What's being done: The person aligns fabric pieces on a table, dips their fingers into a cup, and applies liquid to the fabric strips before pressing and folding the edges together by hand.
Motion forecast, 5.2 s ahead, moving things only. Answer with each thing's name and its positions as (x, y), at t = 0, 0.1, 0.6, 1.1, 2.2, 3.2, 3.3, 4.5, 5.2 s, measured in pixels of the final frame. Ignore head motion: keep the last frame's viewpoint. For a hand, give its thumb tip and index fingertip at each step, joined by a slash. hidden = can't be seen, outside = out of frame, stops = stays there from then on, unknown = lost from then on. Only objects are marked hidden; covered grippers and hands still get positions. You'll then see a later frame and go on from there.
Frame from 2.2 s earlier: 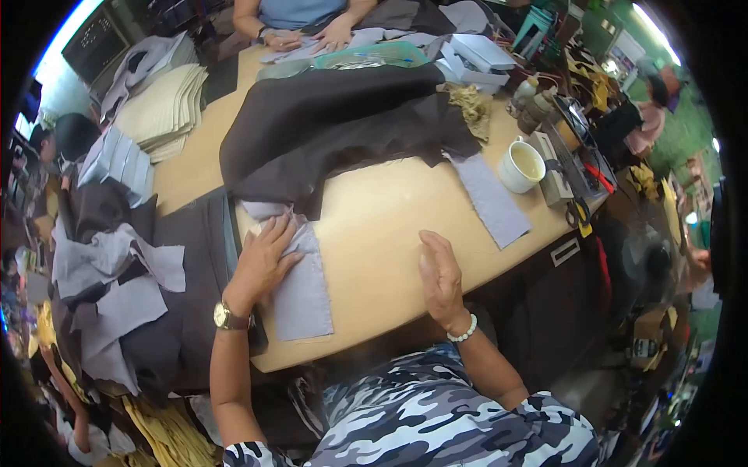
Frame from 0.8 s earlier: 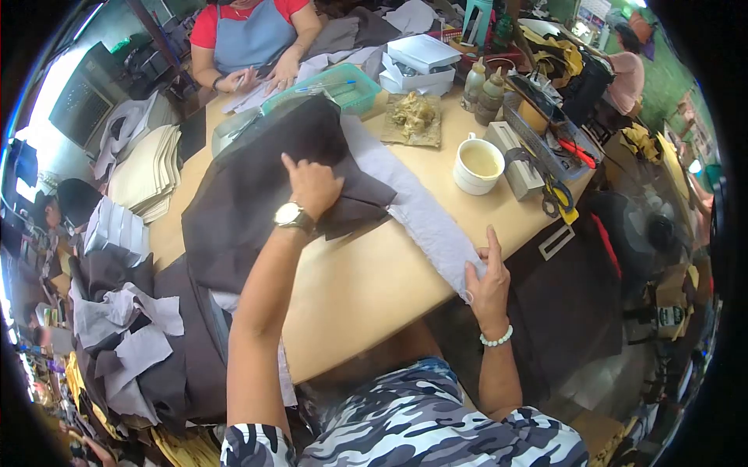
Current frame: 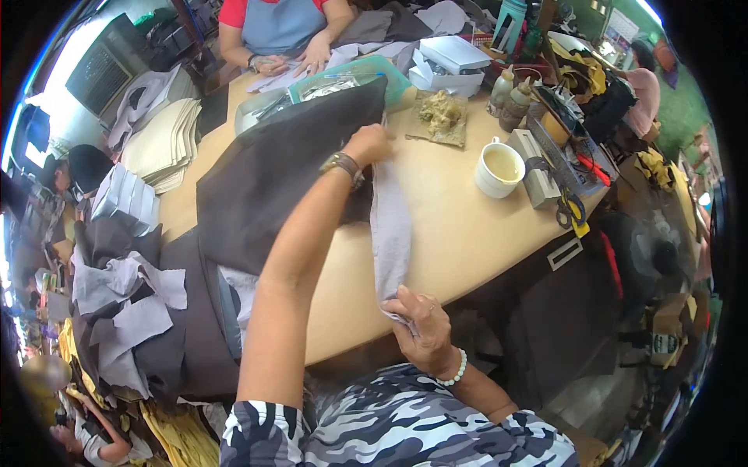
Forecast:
dark brown fabric piece with lavender lining and strips: (302, 169) (297, 167) (257, 139) (266, 101) (255, 72) (287, 157) (288, 157) (277, 192) (279, 193)
left hand: (384, 148)/(390, 134) (369, 147)/(376, 139) (213, 9)/outside unknown
right hand: (394, 320)/(398, 288) (382, 331)/(387, 289) (402, 154)/(403, 136) (372, 135)/(390, 113) outside (432, 163)/(445, 131) (427, 146)/(439, 117) (278, 283)/(283, 229) (293, 268)/(272, 222)

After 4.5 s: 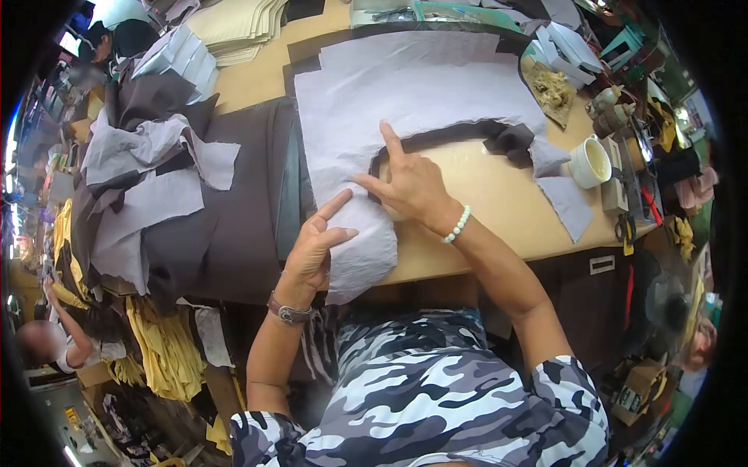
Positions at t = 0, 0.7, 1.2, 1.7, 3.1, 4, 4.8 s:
dark brown fabric piece with lavender lining and strips: (409, 88) (414, 88) (412, 84) (433, 65) (424, 67) (435, 73) (413, 76)
left hand: (354, 236)/(352, 195) (347, 244)/(354, 197) (380, 241)/(374, 198) (397, 201)/(391, 173) (360, 156)/(364, 96) (357, 134)/(360, 109) (352, 133)/(356, 109)
right hand: (370, 184)/(393, 129) (391, 172)/(390, 115) (371, 151)/(411, 101) (363, 111)/(388, 59) (417, 224)/(442, 165) (615, 189)/(609, 170) (599, 178)/(592, 168)

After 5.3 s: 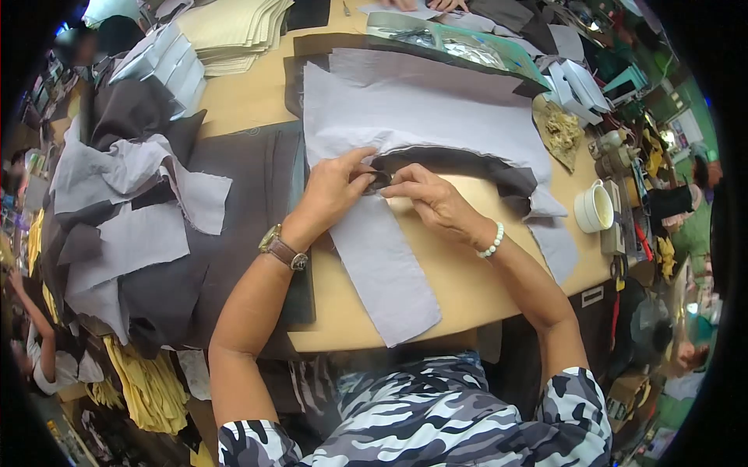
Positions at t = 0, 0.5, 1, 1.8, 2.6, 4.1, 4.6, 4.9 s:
dark brown fabric piece with lavender lining and strips: (421, 114) (420, 115) (421, 115) (423, 116) (428, 116) (434, 120) (450, 126) (491, 142)
right hand: (417, 201)/(387, 194) (406, 201)/(385, 193) (402, 198)/(385, 197) (404, 202)/(385, 202) (401, 206)/(385, 207) (435, 271)/(416, 262) (473, 300)/(456, 293) (618, 225)/(612, 206)

